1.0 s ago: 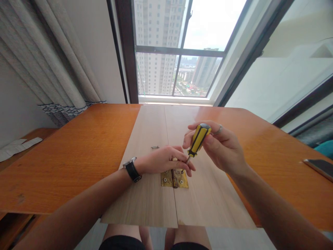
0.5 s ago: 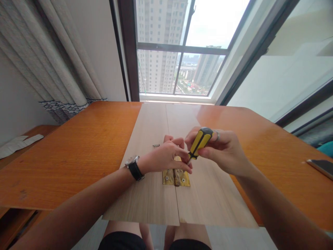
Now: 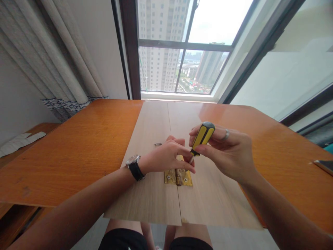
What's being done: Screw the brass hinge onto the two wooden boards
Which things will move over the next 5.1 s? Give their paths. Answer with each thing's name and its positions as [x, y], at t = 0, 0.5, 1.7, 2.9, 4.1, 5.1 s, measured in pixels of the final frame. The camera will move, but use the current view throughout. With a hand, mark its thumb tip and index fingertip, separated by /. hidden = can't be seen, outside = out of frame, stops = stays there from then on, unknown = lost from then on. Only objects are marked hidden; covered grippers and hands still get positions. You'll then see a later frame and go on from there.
yellow and black screwdriver: [201, 139] [203, 145] [201, 140] [206, 151] [210, 146] [206, 145]
right hand: [191, 150]/[191, 143] [199, 156]/[186, 136] [200, 149]/[195, 121] [196, 164]/[194, 158] [200, 161]/[206, 129] [200, 157]/[203, 123]

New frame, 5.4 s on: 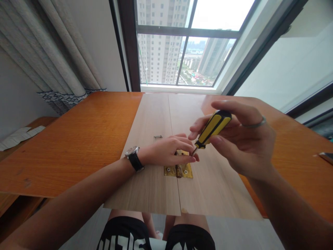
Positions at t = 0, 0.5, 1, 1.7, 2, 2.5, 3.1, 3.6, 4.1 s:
yellow and black screwdriver: [211, 130] [211, 131] [214, 129] [214, 130] [218, 131] [218, 129] [211, 129] [206, 131] [205, 129]
left hand: [198, 163]/[199, 166] [197, 167]/[190, 165] [197, 168]/[188, 164] [196, 168]/[188, 163] [195, 166]/[189, 163] [196, 168]/[185, 162] [198, 158]/[195, 159] [199, 164]/[190, 159] [199, 163]/[190, 158]
right hand: [208, 139]/[215, 105] [206, 141]/[223, 106] [197, 141]/[227, 90] [194, 144]/[239, 86] [209, 139]/[240, 85] [194, 142]/[246, 87] [203, 137]/[214, 110] [207, 144]/[212, 107] [189, 148]/[196, 145]

